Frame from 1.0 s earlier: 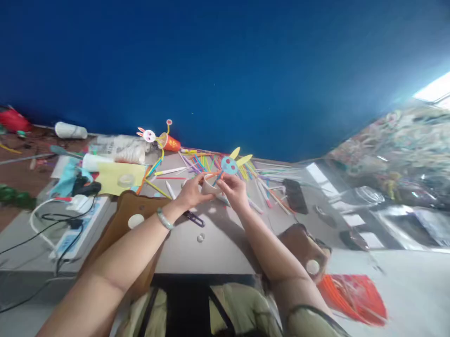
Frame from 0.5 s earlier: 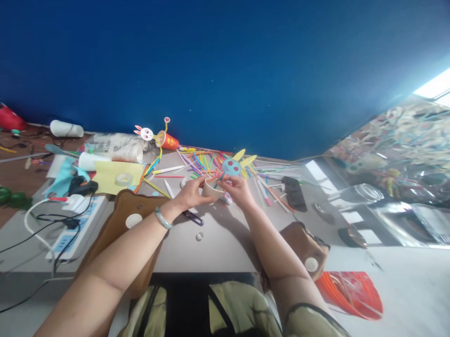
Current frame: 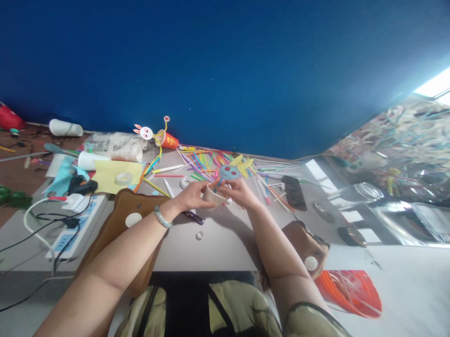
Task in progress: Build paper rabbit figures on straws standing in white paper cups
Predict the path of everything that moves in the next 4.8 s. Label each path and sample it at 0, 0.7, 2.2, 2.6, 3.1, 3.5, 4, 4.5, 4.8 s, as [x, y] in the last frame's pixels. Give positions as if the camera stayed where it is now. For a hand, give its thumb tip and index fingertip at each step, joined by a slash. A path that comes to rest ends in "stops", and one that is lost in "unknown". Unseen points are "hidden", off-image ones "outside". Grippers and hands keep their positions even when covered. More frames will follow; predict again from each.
white paper cup: [214, 197] [211, 192] [206, 195] [208, 200] [209, 200] [209, 201] [209, 206] stops
blue paper rabbit on a straw: [229, 173] [223, 167] [223, 177] [221, 173] [222, 173] [221, 177] [214, 180] stops
left hand: [215, 205]/[218, 190] [216, 200]/[213, 185] [214, 196]/[208, 187] [216, 199]/[207, 190] [215, 198]/[208, 189] [217, 198]/[206, 190] [213, 188]/[211, 184] stops
right hand: [215, 186]/[218, 192] [216, 179]/[218, 178] [212, 183]/[211, 189] [211, 183]/[213, 191] [212, 183]/[213, 187] [212, 183]/[212, 186] [209, 190]/[210, 192] stops

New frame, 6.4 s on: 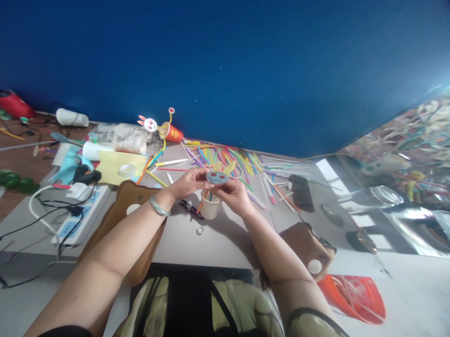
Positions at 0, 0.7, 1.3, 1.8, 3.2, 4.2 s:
white paper cup: [210, 206] [208, 201] [209, 202] [211, 185] [214, 189] [209, 203]
blue paper rabbit on a straw: [217, 178] [219, 173] [221, 170] [227, 186] [221, 180] [217, 171]
left hand: [217, 188]/[213, 182] [216, 179]/[210, 178] [210, 181]/[214, 178] [216, 180]/[212, 177] [214, 183]/[214, 178] [216, 179]/[212, 181]
right hand: [209, 188]/[210, 190] [212, 181]/[214, 187] [210, 181]/[214, 185] [215, 185]/[216, 181] [215, 182]/[214, 185] [213, 180]/[215, 187]

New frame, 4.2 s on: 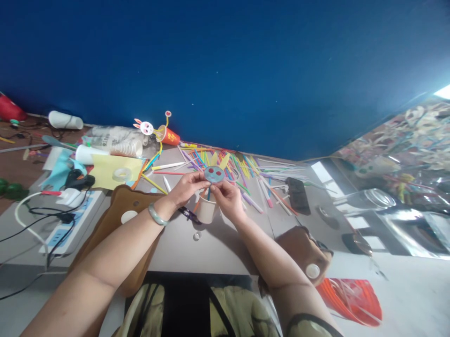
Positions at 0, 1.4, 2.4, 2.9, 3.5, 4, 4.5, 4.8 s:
white paper cup: [206, 208] [216, 201] [213, 201] [211, 200] [212, 199] [214, 203] [213, 200] [211, 190]
blue paper rabbit on a straw: [214, 175] [225, 167] [229, 175] [230, 174] [232, 175] [229, 175] [219, 167] [207, 155]
left hand: [213, 183]/[209, 185] [215, 187]/[208, 189] [214, 199]/[210, 192] [215, 197]/[204, 187] [214, 198]/[211, 188] [215, 202]/[214, 188] [216, 192]/[208, 190] [211, 181]/[205, 182]
right hand: [210, 184]/[212, 191] [219, 177]/[221, 184] [216, 179]/[215, 184] [216, 183]/[217, 185] [218, 178]/[220, 187] [216, 181]/[216, 186] [212, 186]/[213, 179] [215, 181]/[220, 167]

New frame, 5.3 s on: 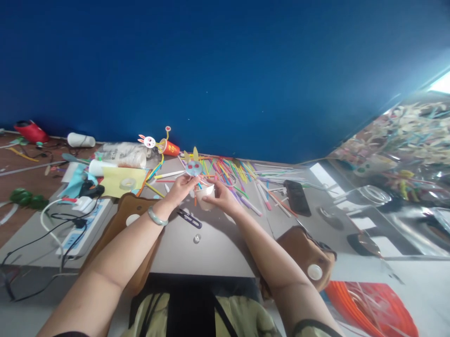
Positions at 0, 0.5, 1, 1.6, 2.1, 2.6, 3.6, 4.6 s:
white paper cup: [206, 197] [204, 195] [200, 197] [199, 198] [203, 195] [201, 190] [197, 196] [202, 189]
blue paper rabbit on a straw: [193, 168] [193, 169] [199, 172] [201, 172] [212, 166] [204, 162] [207, 167] [208, 159]
left hand: [202, 176]/[202, 181] [200, 175]/[201, 182] [203, 180]/[201, 185] [206, 181]/[203, 186] [210, 193]/[208, 182] [206, 192]/[203, 180] [208, 199]/[205, 187] [206, 192]/[200, 177]
right hand: [201, 198]/[205, 179] [199, 200]/[205, 179] [194, 205]/[201, 179] [193, 207]/[200, 179] [196, 201]/[207, 174] [199, 197]/[205, 177] [206, 194]/[208, 196] [210, 187]/[210, 189]

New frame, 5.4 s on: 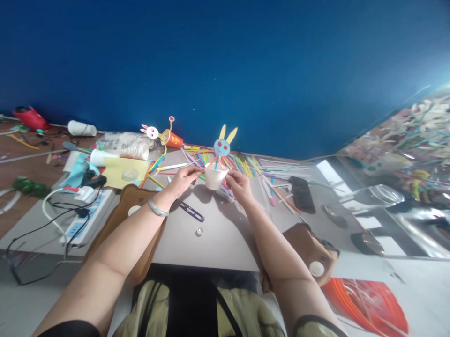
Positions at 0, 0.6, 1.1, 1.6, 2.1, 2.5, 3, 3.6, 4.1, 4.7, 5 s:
white paper cup: [214, 177] [212, 174] [210, 177] [216, 185] [210, 187] [208, 188] [203, 194] [208, 197] [213, 198] [206, 197] [209, 201]
blue paper rabbit on a straw: [221, 148] [232, 147] [229, 149] [233, 158] [228, 158] [223, 159] [218, 164] [225, 170] [227, 170] [219, 162] [225, 172]
left hand: [205, 173]/[204, 173] [203, 170]/[200, 165] [200, 170]/[201, 170] [208, 179]/[208, 180] [206, 170]/[204, 176] [205, 168]/[210, 174] [209, 178]/[208, 180] [216, 182]/[208, 189] [219, 186]/[211, 191] [216, 178]/[213, 183] [219, 186]/[215, 190]
right hand: [224, 174]/[222, 176] [220, 176]/[220, 177] [218, 177]/[221, 177] [221, 174]/[218, 178] [218, 177]/[214, 182] [213, 179]/[209, 181] [207, 183]/[205, 185] [216, 177]/[216, 180] [219, 176]/[219, 186] [216, 177]/[214, 176] [215, 179]/[215, 181]

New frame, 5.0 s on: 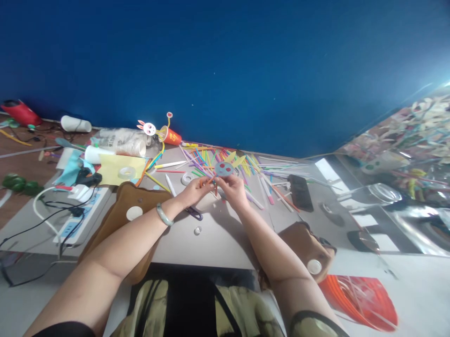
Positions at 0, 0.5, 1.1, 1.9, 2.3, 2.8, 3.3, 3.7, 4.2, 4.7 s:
white paper cup: [208, 199] [203, 185] [204, 183] [201, 188] [201, 190] [195, 188] [202, 188] stops
blue paper rabbit on a straw: [224, 169] [200, 146] [198, 146] [192, 149] [192, 148] [180, 140] [189, 148] [194, 147] [199, 147] [198, 151]
left hand: [218, 185]/[213, 189] [203, 165]/[204, 170] [202, 164]/[202, 168] [204, 176]/[207, 173] [201, 176]/[211, 170] [192, 170]/[203, 168] [202, 171]/[207, 170] [199, 174]/[210, 167] [198, 171]/[207, 165] [202, 169]/[205, 171]

